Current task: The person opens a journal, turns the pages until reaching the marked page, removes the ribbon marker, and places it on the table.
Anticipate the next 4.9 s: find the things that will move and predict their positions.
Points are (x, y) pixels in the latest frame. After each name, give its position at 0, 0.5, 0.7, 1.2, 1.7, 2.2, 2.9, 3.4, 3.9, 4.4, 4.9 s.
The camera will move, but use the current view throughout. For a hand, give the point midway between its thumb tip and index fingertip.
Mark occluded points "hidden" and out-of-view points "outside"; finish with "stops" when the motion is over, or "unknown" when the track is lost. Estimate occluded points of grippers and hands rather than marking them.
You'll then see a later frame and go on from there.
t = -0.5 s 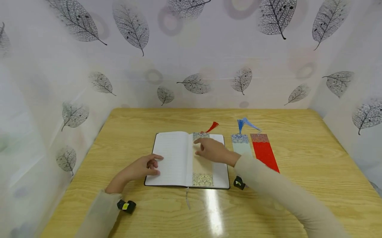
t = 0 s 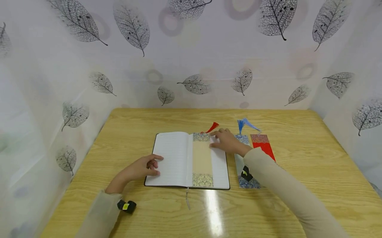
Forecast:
cream bookmark with red tassel: (202, 159) (203, 160) (202, 161) (202, 160) (201, 162) (203, 161) (239, 127) (269, 136) (281, 150) (287, 158) (286, 160)
right hand: (209, 140) (206, 140) (204, 141) (203, 141) (202, 140) (205, 137) (248, 105) (281, 115) (284, 128) (287, 136) (287, 140)

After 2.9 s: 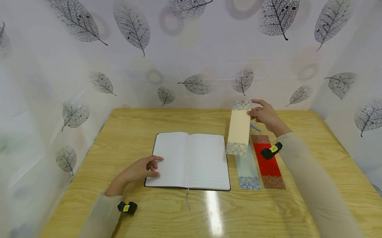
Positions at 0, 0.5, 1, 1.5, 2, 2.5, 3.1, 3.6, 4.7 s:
cream bookmark with red tassel: (239, 128) (270, 136) (282, 151) (288, 159) stops
left hand: (161, 168) (161, 167) (160, 167) (161, 167) (160, 167) (161, 167) (160, 166) (152, 164) unknown
right hand: (249, 105) (282, 115) (285, 129) (288, 136) (289, 141) (287, 142) (287, 139) (275, 136) unknown

